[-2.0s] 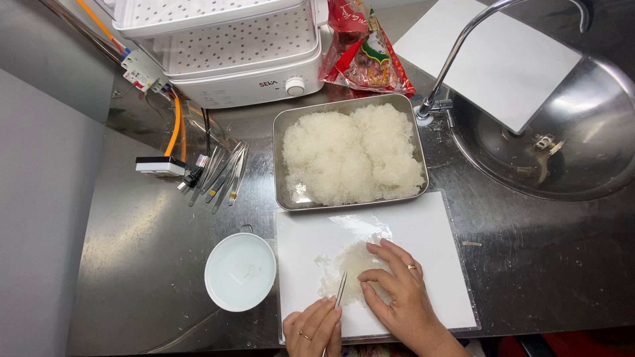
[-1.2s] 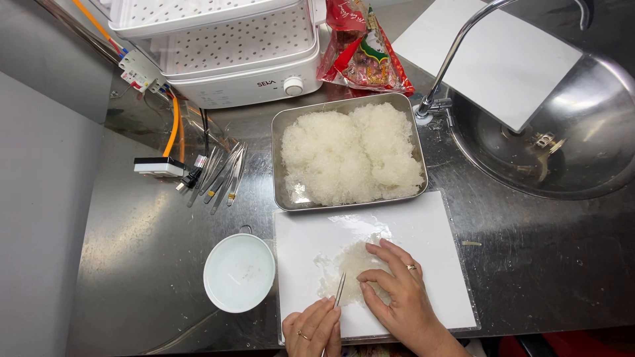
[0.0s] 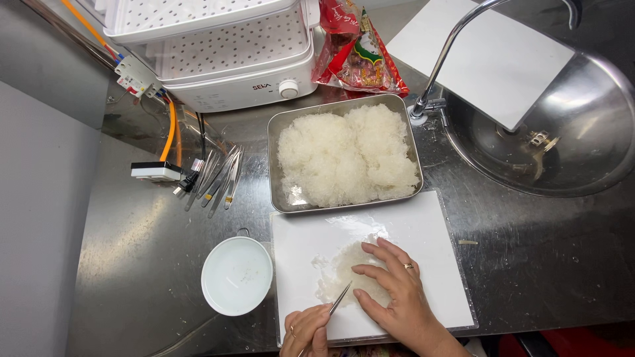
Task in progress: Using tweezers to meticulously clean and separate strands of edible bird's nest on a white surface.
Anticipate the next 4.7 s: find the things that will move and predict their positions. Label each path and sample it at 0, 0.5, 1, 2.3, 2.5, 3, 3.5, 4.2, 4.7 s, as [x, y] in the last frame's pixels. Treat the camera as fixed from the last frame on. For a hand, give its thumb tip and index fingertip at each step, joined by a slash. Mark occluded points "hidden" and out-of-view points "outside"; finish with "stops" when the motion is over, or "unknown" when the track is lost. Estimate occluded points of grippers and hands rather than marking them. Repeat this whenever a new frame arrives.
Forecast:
metal tweezers: [337, 301] [272, 314] [292, 316] [334, 302] stops
left hand: [321, 323]/[329, 315] [261, 336]/[278, 314] [293, 342]/[292, 335] [329, 326]/[332, 316] [330, 327]/[334, 318] [327, 326]/[330, 316] [329, 325]/[333, 312] [327, 324]/[332, 312] [324, 325]/[329, 314]
right hand: [355, 290]/[354, 272] [362, 289]/[352, 278] [352, 296]/[350, 288] [355, 293]/[357, 294] [354, 297]/[338, 285] [353, 291]/[349, 286] stops

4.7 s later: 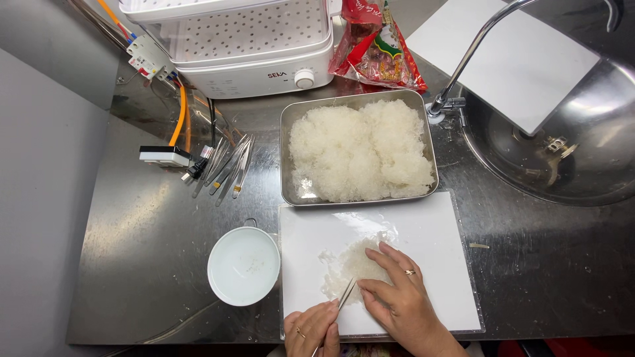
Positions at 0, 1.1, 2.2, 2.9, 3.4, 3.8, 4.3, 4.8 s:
metal tweezers: [344, 297] [349, 300] [253, 300] [333, 297] stops
left hand: [332, 321]/[337, 310] [339, 325]/[344, 314] [253, 333]/[249, 318] [328, 323]/[333, 313] stops
right hand: [362, 288]/[360, 286] [363, 288]/[361, 287] [375, 283]/[366, 271] [364, 288]/[362, 287] [362, 288]/[350, 278] [361, 288]/[349, 274] [362, 288]/[351, 272] [361, 288]/[353, 271]

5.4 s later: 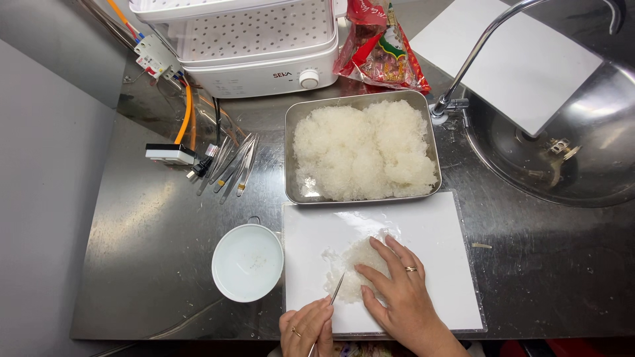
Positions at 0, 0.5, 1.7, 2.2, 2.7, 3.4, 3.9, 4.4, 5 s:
metal tweezers: [335, 293] [254, 297] [351, 302] stops
left hand: [327, 319]/[332, 308] [258, 328]/[254, 316] [345, 329]/[348, 319] [349, 325]/[353, 317] [352, 328]/[352, 319] [352, 329]/[353, 319] [355, 325]/[355, 318] [354, 327]/[355, 319] [340, 328]/[347, 317]
right hand: [364, 285]/[357, 269] [380, 281]/[371, 273] [375, 279]/[372, 273] [376, 279]/[372, 273] [375, 279]/[373, 274] [376, 279]/[373, 273] [377, 279]/[374, 275] [376, 279]/[373, 275] [370, 285]/[370, 287]

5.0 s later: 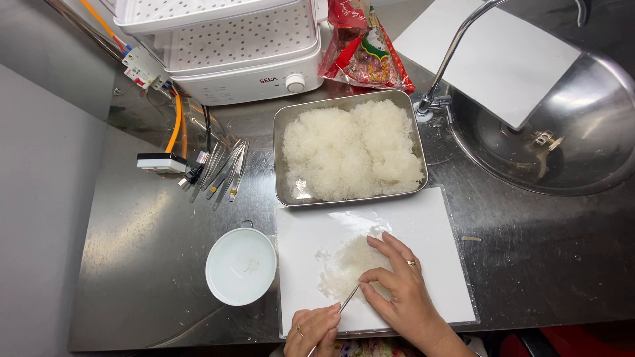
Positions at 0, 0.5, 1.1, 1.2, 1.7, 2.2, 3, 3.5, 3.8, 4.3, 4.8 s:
metal tweezers: [345, 302] [343, 302] [283, 302] [252, 295] [318, 309] [348, 301] [344, 295] [348, 292] [341, 297] [335, 286] [356, 295]
left hand: [333, 325]/[339, 314] [326, 319]/[333, 309] [273, 334]/[274, 319] [251, 325]/[248, 314] [306, 339]/[313, 319] [346, 323]/[347, 316] [336, 316]/[342, 308] [343, 314]/[345, 307] [334, 316]/[338, 310] [331, 307]/[336, 297] [350, 314]/[354, 307]
right hand: [361, 282]/[361, 284] [357, 291]/[356, 271] [374, 275]/[373, 277] [376, 275]/[374, 275] [387, 282]/[382, 272] [392, 283]/[385, 277] [368, 278]/[370, 278] [372, 277]/[371, 276] [380, 275]/[373, 271] [379, 275]/[371, 245] [376, 275]/[377, 270]

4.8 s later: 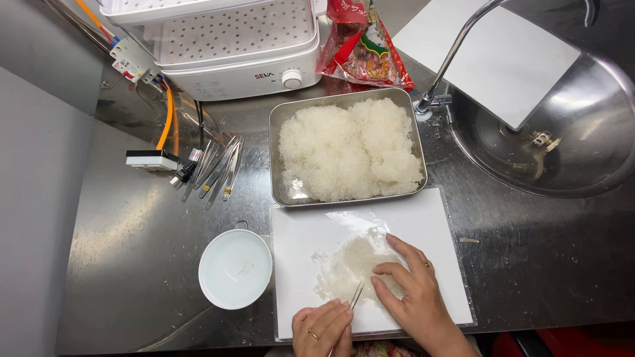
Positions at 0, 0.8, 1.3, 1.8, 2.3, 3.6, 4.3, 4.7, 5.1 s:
metal tweezers: [354, 299] [356, 297] [355, 298] [358, 298] [360, 296] [356, 296] [243, 301] [230, 311] [230, 314]
left hand: [348, 319]/[353, 312] [350, 315]/[355, 309] [348, 318]/[353, 311] [350, 319]/[355, 313] [352, 316]/[358, 310] [345, 318]/[353, 309] [234, 332]/[235, 314] [232, 340]/[226, 328] [227, 342]/[226, 330]
right hand: [374, 278]/[376, 273] [376, 279]/[378, 275] [377, 280]/[379, 275] [377, 280]/[379, 276] [377, 280]/[379, 276] [378, 280]/[380, 278] [355, 311]/[375, 250] [328, 308]/[345, 242] [362, 306]/[349, 239]

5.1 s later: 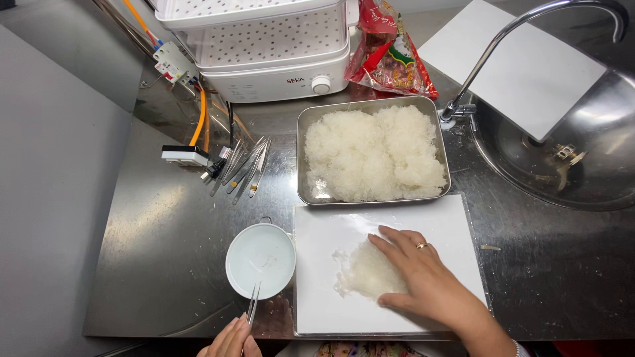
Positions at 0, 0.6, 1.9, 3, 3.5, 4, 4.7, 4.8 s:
metal tweezers: [251, 306] [252, 307] [263, 299] [361, 292] [360, 290] [355, 286] [349, 284] [350, 283]
left hand: [248, 333]/[247, 322] [247, 331]/[246, 321] [267, 335]/[275, 312] [353, 316]/[359, 307] [352, 312]/[358, 302] [348, 312]/[353, 300] [340, 305]/[346, 296] [342, 302]/[347, 293]
right hand: [382, 305]/[371, 238] [388, 274]/[373, 259] [396, 277]/[395, 262] [406, 278]/[395, 268] [394, 281]/[378, 268] [389, 277]/[376, 267] [369, 271]/[367, 263] [369, 271]/[367, 263]

